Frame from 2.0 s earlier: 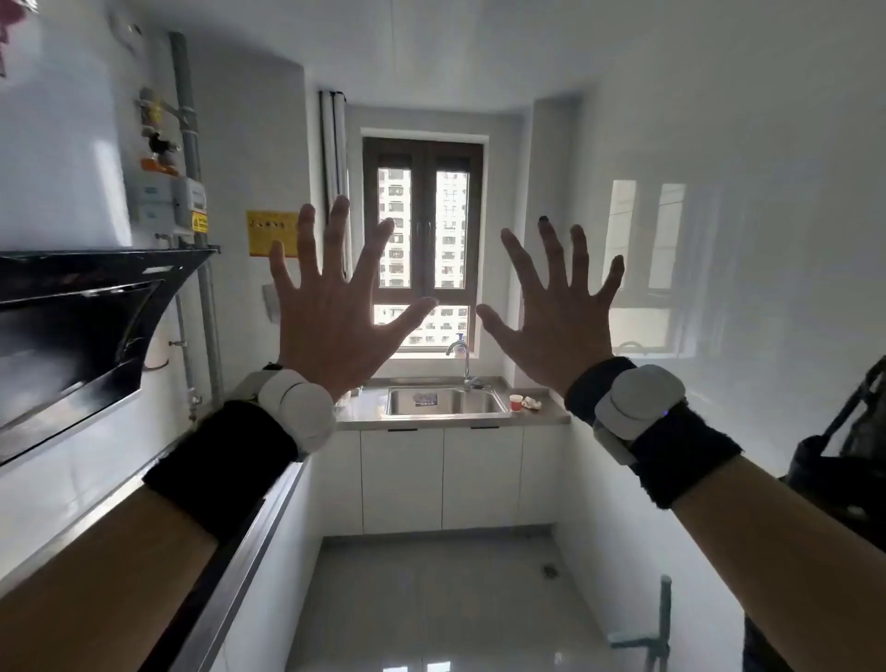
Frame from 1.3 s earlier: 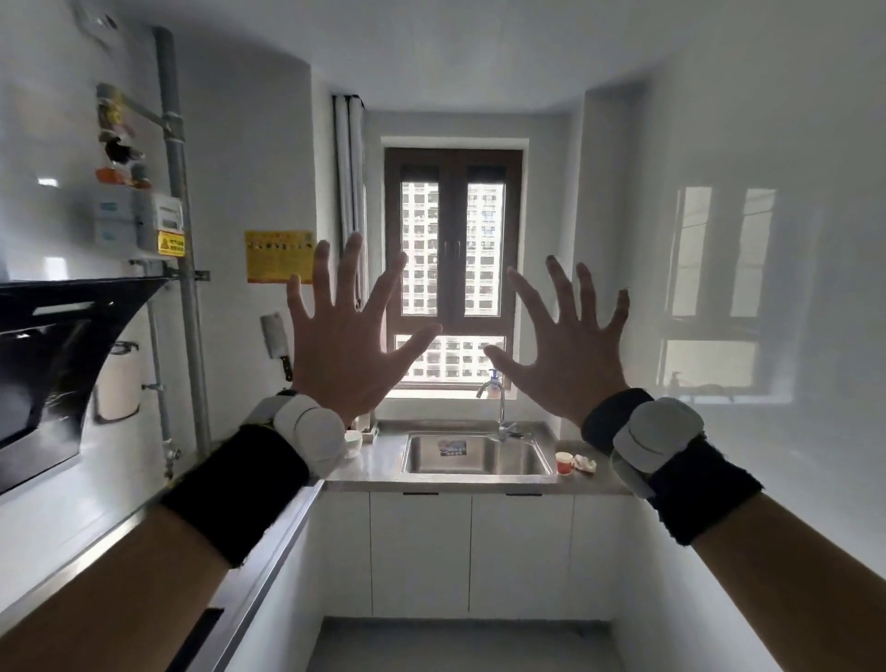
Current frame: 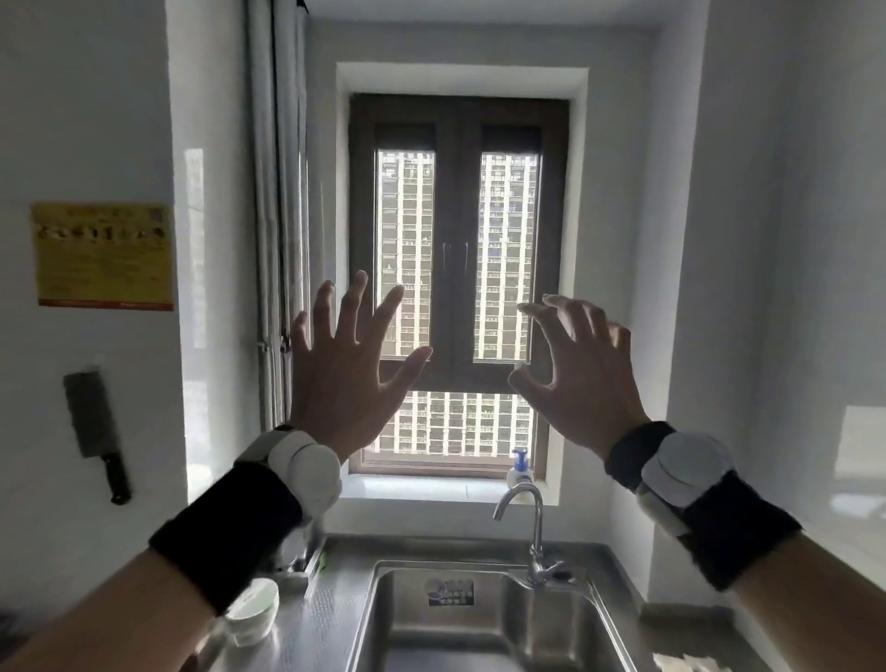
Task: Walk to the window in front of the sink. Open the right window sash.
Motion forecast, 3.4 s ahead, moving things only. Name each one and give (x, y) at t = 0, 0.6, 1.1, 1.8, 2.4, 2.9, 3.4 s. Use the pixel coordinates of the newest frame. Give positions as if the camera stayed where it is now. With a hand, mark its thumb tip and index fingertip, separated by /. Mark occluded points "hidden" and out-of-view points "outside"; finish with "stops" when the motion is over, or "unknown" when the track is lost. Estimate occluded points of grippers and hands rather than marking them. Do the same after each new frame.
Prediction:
left hand: (423, 349)/(393, 286) (411, 326)/(399, 296) (415, 299)/(413, 292) (453, 265)/(447, 243) stops
right hand: (516, 366)/(530, 314) (458, 329)/(466, 310) (457, 297)/(462, 288) (468, 263)/(475, 255) (455, 247)/(469, 244) stops

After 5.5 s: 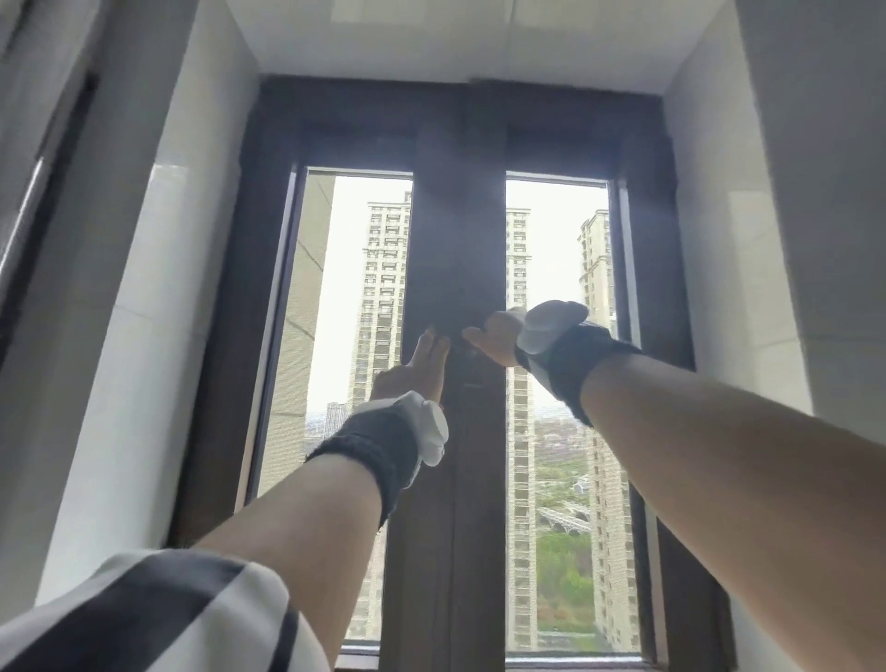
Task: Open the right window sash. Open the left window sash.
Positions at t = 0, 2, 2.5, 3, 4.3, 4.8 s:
dark-framed window sash: (568, 385) (741, 378) (756, 370) stops
left hand: (444, 357)/(434, 327) outside/(817, 246) (719, 322)/(669, 319) (421, 350)/(397, 363) (441, 333)/(428, 366) (434, 335)/(412, 352)

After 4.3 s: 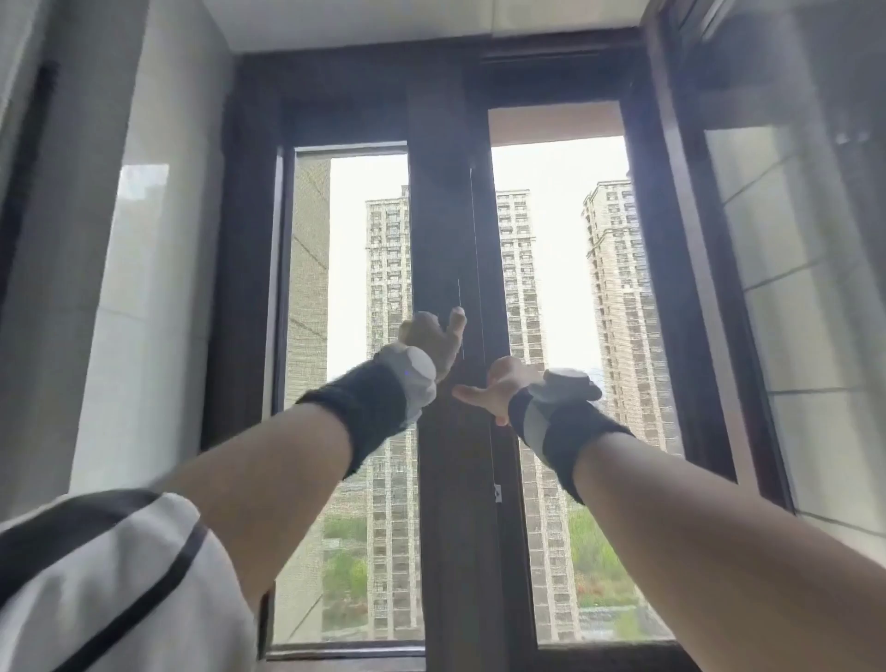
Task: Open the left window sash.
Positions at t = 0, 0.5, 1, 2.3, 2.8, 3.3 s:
dark-framed window sash: (350, 363) (348, 363) hidden (161, 306) (38, 321) (5, 296)
left hand: (455, 306)/(444, 345) (447, 311)/(426, 331) unknown
right hand: (445, 384)/(492, 408) (444, 386)/(491, 401) (445, 387)/(490, 414) (152, 338)/(208, 203) outside outside

